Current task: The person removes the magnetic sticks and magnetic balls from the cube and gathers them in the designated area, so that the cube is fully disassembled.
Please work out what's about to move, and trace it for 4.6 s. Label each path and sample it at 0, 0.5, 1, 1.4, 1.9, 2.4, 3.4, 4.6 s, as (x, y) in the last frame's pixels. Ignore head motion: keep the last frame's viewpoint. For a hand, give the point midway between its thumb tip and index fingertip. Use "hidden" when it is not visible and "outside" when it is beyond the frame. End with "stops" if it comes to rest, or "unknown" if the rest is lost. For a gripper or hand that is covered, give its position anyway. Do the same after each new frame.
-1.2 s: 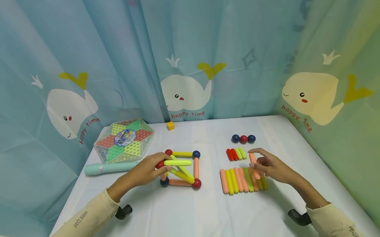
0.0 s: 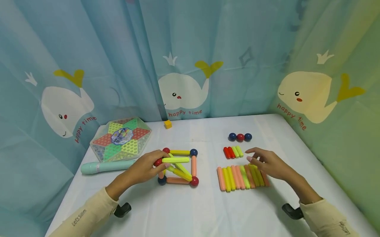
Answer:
long lime-green magnetic stick: (176, 159) (175, 160) (173, 160) (173, 158) (213, 158) (266, 164) (268, 174) (268, 173)
left hand: (177, 163) (175, 161) (169, 162) stops
right hand: (253, 157) (185, 159) (172, 163) (174, 161) (212, 161) (264, 159) (275, 164) (196, 168)

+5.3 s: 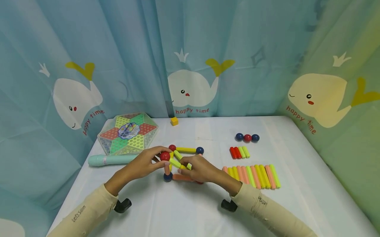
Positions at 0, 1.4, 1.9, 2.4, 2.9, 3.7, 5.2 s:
long yellow magnetic stick: (185, 169) (195, 164) (204, 159) (220, 163) (227, 173) (222, 180) (222, 180)
right hand: (187, 172) (203, 172) (209, 166) (222, 159) (227, 169) (223, 175) (179, 165)

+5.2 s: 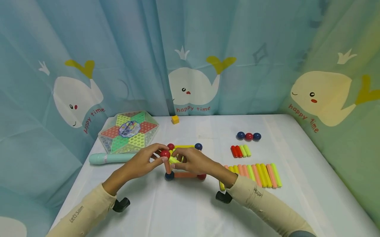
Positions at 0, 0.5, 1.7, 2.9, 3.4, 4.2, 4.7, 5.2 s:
short lime-green magnetic stick: (174, 160) (182, 162) (254, 151) stops
red magnetic ball: (165, 155) (165, 155) (165, 155) (165, 155) (165, 155) (171, 157) (233, 134) (270, 137)
left hand: (176, 154) (177, 155) (177, 159) (178, 176) stops
right hand: (179, 164) (185, 163) (259, 152) (259, 151) (221, 146) (178, 160) (237, 138) (275, 139)

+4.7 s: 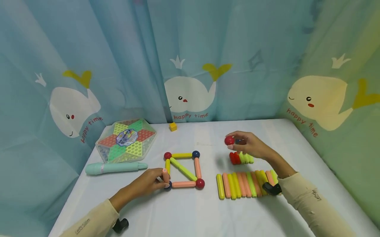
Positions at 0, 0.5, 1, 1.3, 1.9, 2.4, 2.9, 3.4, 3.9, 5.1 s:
red magnetic ball: (229, 141) (268, 142) (263, 142) (262, 141) stops
long pink magnetic stick: (166, 176) (166, 176) (166, 176) (166, 176) (166, 176) (166, 176) (166, 176) (170, 169) (231, 167) (284, 182)
right hand: (234, 144) (273, 144) (270, 144) (271, 145) (273, 144) (228, 146) (173, 180) (175, 175) (236, 169) (286, 175)

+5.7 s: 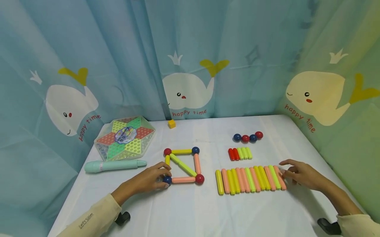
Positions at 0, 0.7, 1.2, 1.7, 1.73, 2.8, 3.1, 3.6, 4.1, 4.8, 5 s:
red magnetic ball: (200, 179) (200, 179) (200, 179) (200, 179) (200, 179) (200, 177) (200, 178) (202, 179) (213, 172) (273, 134) (270, 136)
right hand: (287, 169) (265, 164) (222, 175) (207, 183) (206, 183) (203, 180) (203, 181) (204, 183) (217, 175) (277, 136) (276, 137)

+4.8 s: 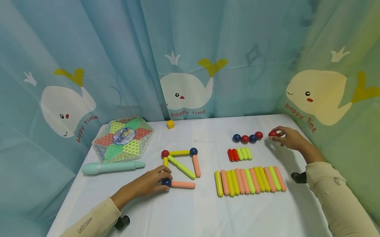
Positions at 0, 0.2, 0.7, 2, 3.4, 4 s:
long pink magnetic stick: (197, 166) (197, 166) (197, 166) (197, 166) hidden (225, 161)
right hand: (278, 136) (277, 137) (275, 138) (219, 151) unknown

